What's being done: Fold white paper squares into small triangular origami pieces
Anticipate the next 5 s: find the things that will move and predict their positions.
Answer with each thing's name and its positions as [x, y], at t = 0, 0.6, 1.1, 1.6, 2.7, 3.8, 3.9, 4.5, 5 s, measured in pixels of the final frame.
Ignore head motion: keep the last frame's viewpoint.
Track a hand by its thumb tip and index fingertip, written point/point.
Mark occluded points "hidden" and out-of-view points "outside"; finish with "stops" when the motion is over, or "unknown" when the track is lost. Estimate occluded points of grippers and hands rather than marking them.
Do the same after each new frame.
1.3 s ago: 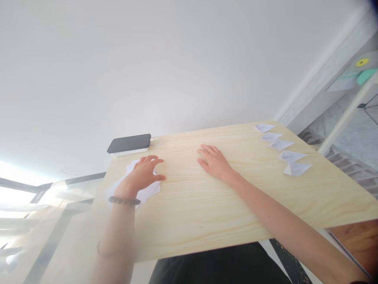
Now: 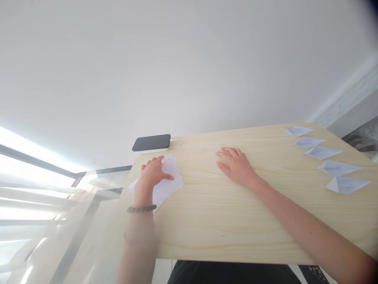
white paper square: [164, 180] [176, 179] [205, 178] [210, 168] [219, 172] stops
left hand: [172, 177]/[165, 159] [188, 160]/[186, 159] [202, 153]/[199, 149] [206, 161]/[204, 155] [210, 163]/[213, 163] [210, 161]/[208, 157] [210, 161]/[209, 157] [212, 162]/[211, 161] [212, 162]/[211, 161]
right hand: [220, 163]/[217, 154] [220, 162]/[217, 156] [218, 170]/[214, 165] [226, 159]/[224, 163] [229, 162]/[218, 158] [222, 162]/[219, 157] [222, 163]/[220, 159] [224, 161]/[220, 161] [224, 163]/[219, 162]

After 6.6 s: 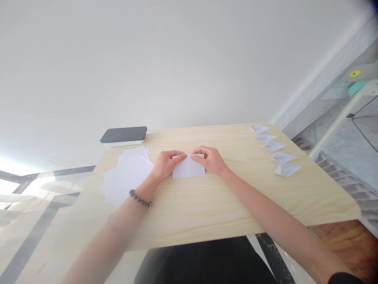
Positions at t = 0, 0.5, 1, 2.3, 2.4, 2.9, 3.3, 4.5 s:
white paper square: [188, 166] [188, 168] [187, 167] [200, 165] [201, 163] [192, 171] stops
right hand: [193, 156]/[192, 157] [193, 157]/[190, 160] [203, 157]/[203, 160] [202, 154]/[201, 158] [203, 152]/[202, 156] [194, 159]/[192, 163] [204, 159]/[203, 164] [198, 156]/[198, 160]

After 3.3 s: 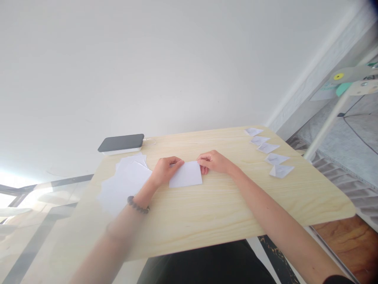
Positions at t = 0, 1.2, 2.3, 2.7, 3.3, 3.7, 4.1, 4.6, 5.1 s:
right hand: [200, 164]/[200, 169] [195, 161]/[195, 165] [194, 161]/[196, 162] [196, 162]/[189, 160] [197, 168]/[186, 165] [199, 169]/[187, 166] [200, 169]/[191, 168] [197, 167]/[192, 166] [193, 167]/[194, 171]

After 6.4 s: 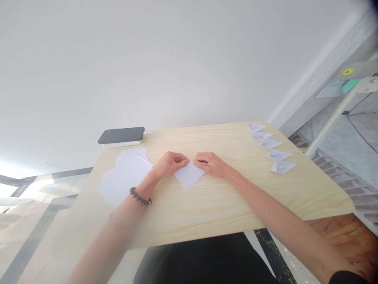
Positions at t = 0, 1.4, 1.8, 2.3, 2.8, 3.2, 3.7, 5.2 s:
white paper square: [189, 174] [187, 173] [191, 172] [193, 171] [187, 172] [187, 172] [189, 170] [189, 153]
left hand: [189, 162]/[189, 165] [188, 161]/[187, 165] [183, 161]/[183, 167] [182, 162]/[183, 166] [186, 161]/[185, 166] [186, 161]/[187, 161] [177, 162]/[187, 163] [186, 163]/[189, 159]
right hand: [196, 164]/[200, 168] [198, 161]/[205, 167] [201, 161]/[206, 166] [202, 160]/[208, 164] [201, 161]/[206, 167] [198, 161]/[201, 166] [200, 156]/[201, 162] [198, 162]/[194, 162]

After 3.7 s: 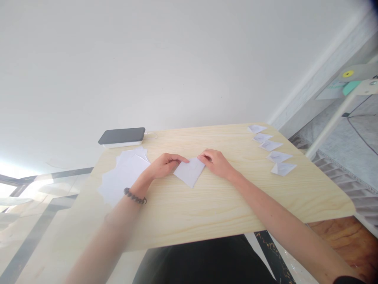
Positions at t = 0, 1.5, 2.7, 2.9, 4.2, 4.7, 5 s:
white paper square: [190, 171] [190, 154] [193, 157] stops
left hand: [178, 163]/[188, 164] [186, 164]/[190, 160] [189, 170]/[195, 165] [189, 171]/[196, 165] [186, 172]/[195, 169] stops
right hand: [200, 157]/[201, 163] [198, 163]/[195, 163] [200, 157]/[204, 160] [201, 157]/[204, 160] [210, 159]/[205, 154] [205, 160]/[204, 155] [198, 165]/[202, 156]

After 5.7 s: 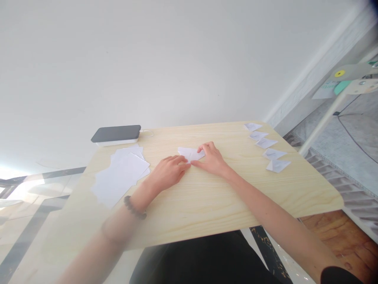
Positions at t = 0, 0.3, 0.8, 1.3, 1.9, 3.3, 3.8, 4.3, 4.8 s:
white paper square: [191, 155] [190, 155] [190, 155] [189, 157] [188, 160] [187, 160] [187, 159] [189, 161] [188, 163]
left hand: [184, 170]/[191, 168] [183, 169]/[190, 168] [184, 166]/[190, 165] [186, 164]/[186, 152] [187, 168]/[185, 155] [186, 167]/[186, 154] [186, 166]/[185, 155] [185, 163]/[187, 157] [183, 163]/[184, 163]
right hand: [195, 162]/[199, 151] [202, 157]/[200, 149] [195, 160]/[196, 148] [192, 164]/[192, 150] [192, 166]/[192, 153] [192, 165]/[191, 153] [192, 165]/[191, 151] [194, 160]/[191, 155] [196, 163]/[192, 164]

